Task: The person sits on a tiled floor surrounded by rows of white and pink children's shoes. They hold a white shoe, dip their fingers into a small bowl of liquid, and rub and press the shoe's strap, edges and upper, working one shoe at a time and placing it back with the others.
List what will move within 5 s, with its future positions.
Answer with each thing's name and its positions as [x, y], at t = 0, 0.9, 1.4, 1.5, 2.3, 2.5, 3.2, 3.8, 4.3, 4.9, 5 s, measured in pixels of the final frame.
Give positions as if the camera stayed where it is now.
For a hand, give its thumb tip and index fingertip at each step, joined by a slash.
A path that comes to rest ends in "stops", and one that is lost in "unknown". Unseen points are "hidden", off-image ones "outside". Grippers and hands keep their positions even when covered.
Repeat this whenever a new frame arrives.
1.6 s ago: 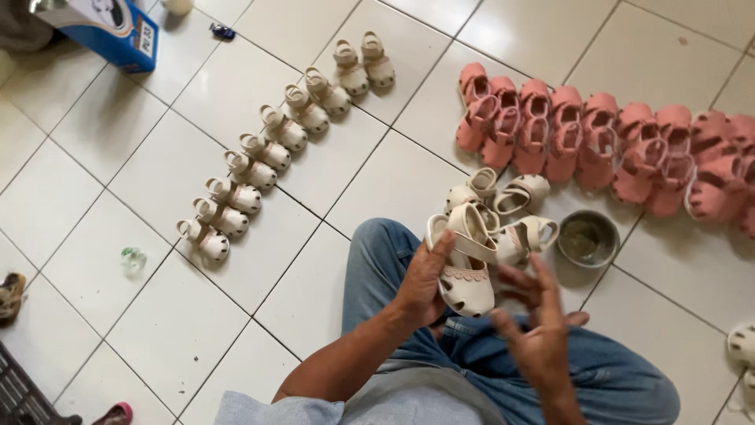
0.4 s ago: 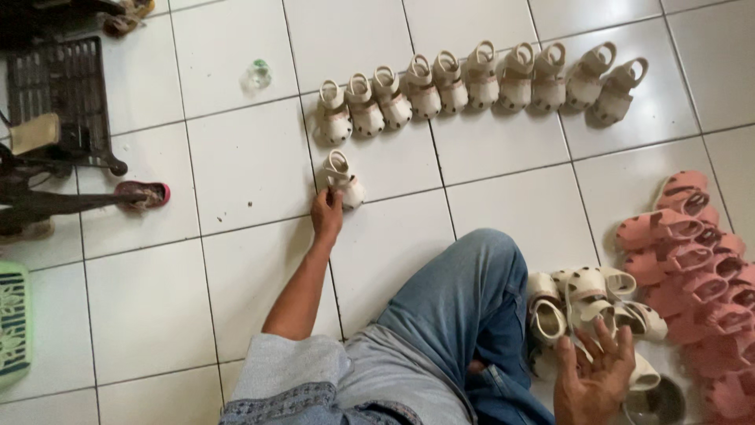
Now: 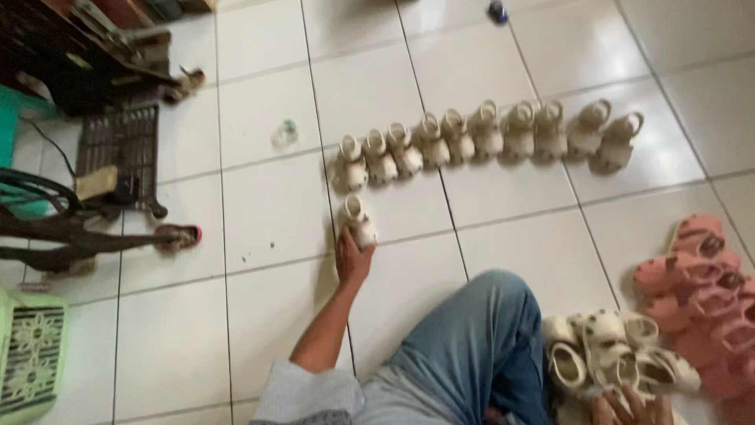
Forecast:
white child's shoe with pink trim: outside outside outside outside [595, 406] [609, 423] outside outside outside [594, 424] [597, 421]
left hand: [380, 237]/[344, 214] [434, 277]/[432, 258] [583, 361]/[589, 356] [594, 372]/[602, 379] [613, 368]/[609, 363] [628, 388]/[625, 380] outside/[652, 400] [622, 424]/[632, 402] [588, 395]/[612, 384] [569, 360]/[609, 379] [573, 359]/[611, 376]
right hand: [608, 398]/[664, 399] outside outside outside outside outside outside outside outside outside outside

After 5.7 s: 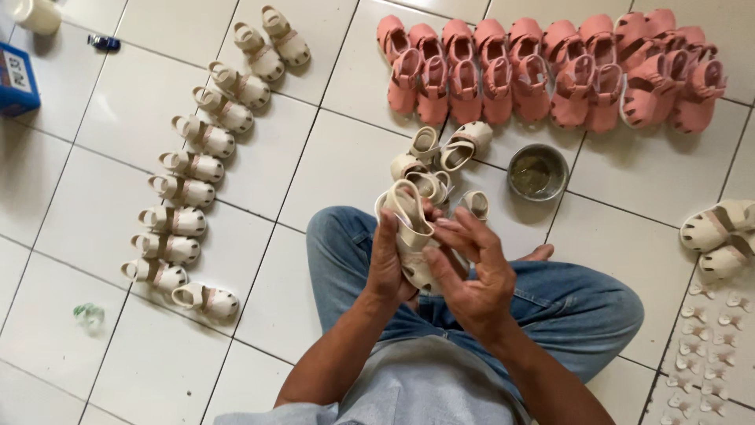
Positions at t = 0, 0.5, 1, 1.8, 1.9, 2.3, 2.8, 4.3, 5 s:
white child's shoe with pink trim: [416, 236] [417, 247] [423, 248] [420, 248] [422, 248] [372, 247] [286, 266] [214, 274] [214, 274]
white child's shoe with pink trim: [472, 209] [472, 209] [472, 209] [472, 209] [472, 209] [472, 209] [472, 209] [478, 222] [466, 232]
left hand: [378, 211]/[422, 198] [372, 209]/[421, 189] [383, 210]/[433, 203] [398, 208]/[424, 197] [396, 209]/[425, 198] [387, 205]/[407, 188] [340, 271]/[307, 264] [321, 296]/[295, 286] [451, 214]/[460, 199]
right hand: [430, 255]/[462, 210] [505, 282]/[450, 237] [497, 278]/[449, 235] [454, 292]/[450, 230] [466, 281]/[464, 217] [435, 277]/[459, 208] [363, 257]/[362, 209] [470, 236]/[487, 204] [496, 249]/[529, 210]

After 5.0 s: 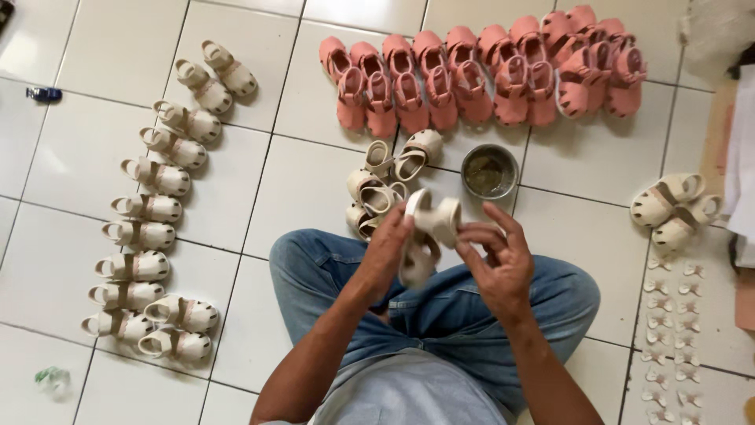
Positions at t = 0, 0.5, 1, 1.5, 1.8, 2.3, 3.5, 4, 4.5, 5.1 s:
white child's shoe with pink trim: [426, 236] [422, 245] [416, 249] [420, 253] [426, 261] [443, 274] [432, 268] [434, 267] [421, 260] [396, 252]
left hand: [414, 220]/[422, 204] [414, 228]/[419, 200] [387, 224]/[412, 202] [421, 239]/[414, 196] [431, 235]/[441, 231] [445, 236]/[446, 246] [431, 238]/[430, 248] [438, 260]/[436, 248] [419, 273]/[397, 216] [359, 222]/[398, 213]
right hand: [462, 248]/[488, 207] [461, 256]/[484, 217] [430, 249]/[473, 195] [440, 248]/[459, 222] [444, 256]/[461, 227] [460, 269]/[484, 276] [475, 259]/[502, 220] [470, 262]/[493, 229] [441, 263]/[487, 211] [475, 198]/[494, 171]

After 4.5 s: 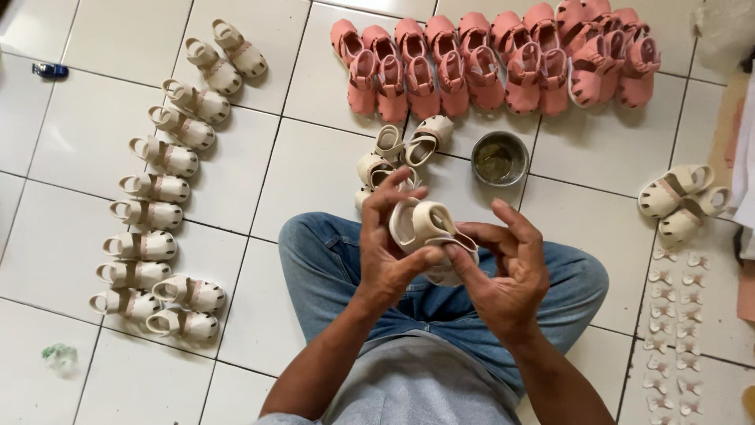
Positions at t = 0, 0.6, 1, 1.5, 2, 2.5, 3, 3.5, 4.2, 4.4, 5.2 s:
white child's shoe with pink trim: [433, 241] [407, 234] [386, 222] [382, 219] [394, 233] [396, 237] [396, 232] [397, 238] [398, 229] [396, 230] [377, 229]
left hand: [427, 256]/[406, 200] [365, 207]/[404, 199] [336, 200]/[384, 185] [346, 206]/[381, 179] [367, 216]/[390, 187] [364, 216]/[386, 188] [371, 211]/[383, 188] [391, 213]/[390, 193] [375, 207]/[393, 195] [377, 206]/[391, 193] [379, 206]/[382, 184]
right hand: [448, 247]/[497, 197] [481, 188]/[500, 160] [471, 192]/[488, 177] [451, 217]/[468, 183] [449, 250]/[442, 201] [489, 256]/[415, 226] [452, 285]/[422, 225] [433, 291]/[429, 223] [480, 255]/[422, 219] [434, 282]/[420, 217] [455, 258]/[456, 207]

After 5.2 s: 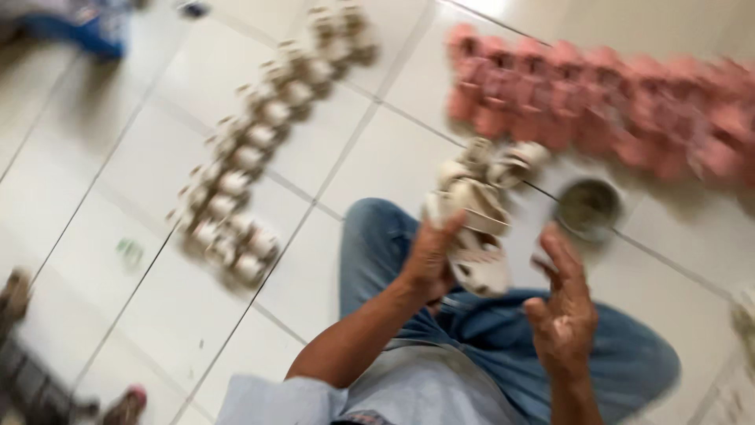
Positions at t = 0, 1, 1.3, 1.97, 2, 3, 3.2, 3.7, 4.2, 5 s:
white child's shoe with pink trim: [474, 238] [291, 220] [277, 226] [275, 217] stops
white child's shoe with pink trim: hidden [459, 223] [459, 223] [459, 223] [459, 223] [477, 271] [475, 275] [467, 279] [479, 263] [467, 292]
left hand: [463, 215]/[469, 194] [313, 211]/[295, 217] [332, 234]/[317, 217] [341, 223]/[335, 216] [345, 220]/[340, 215] [463, 242]/[509, 238] [462, 244]/[507, 241] [452, 219]/[504, 241] [452, 199]/[494, 213] [464, 210]/[524, 260]
right hand: [531, 291]/[546, 241] [470, 237]/[483, 189] [505, 245]/[522, 204] [517, 264]/[538, 230] [508, 266]/[523, 233] [541, 269]/[578, 233] [530, 289]/[566, 253] [504, 294]/[540, 243] [513, 284]/[549, 280] [532, 306]/[576, 262]

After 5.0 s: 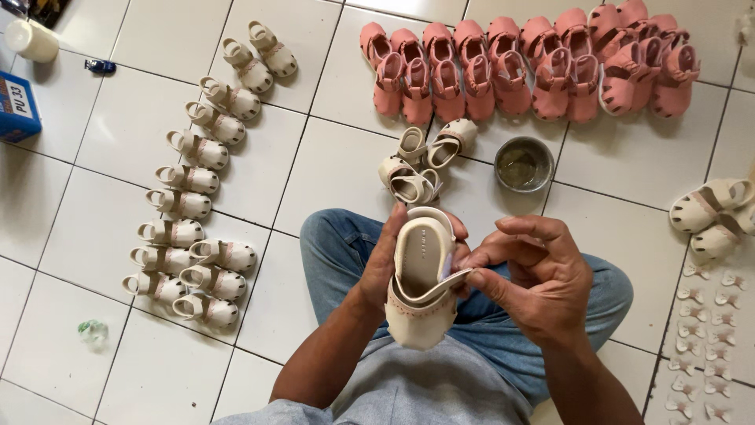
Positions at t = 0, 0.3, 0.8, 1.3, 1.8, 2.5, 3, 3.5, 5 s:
white child's shoe with pink trim: [422, 279] [426, 278] [434, 254] [422, 253] [396, 251] [413, 236] [412, 240] [417, 239] [427, 229]
left hand: [397, 201]/[462, 234] [406, 204]/[464, 235] [401, 217]/[436, 206] [403, 226]/[424, 208] [373, 221]/[403, 208] [395, 221]/[409, 181] [380, 211]/[402, 183] [390, 213]/[405, 187] [411, 209]/[407, 189]
right hand: [479, 275]/[505, 224] [471, 267]/[499, 221] [462, 243]/[485, 199] [473, 224]/[488, 191] [496, 201]/[517, 189] [424, 233]/[464, 179] [518, 257]/[439, 218] [515, 256]/[437, 220] [470, 260]/[479, 207]

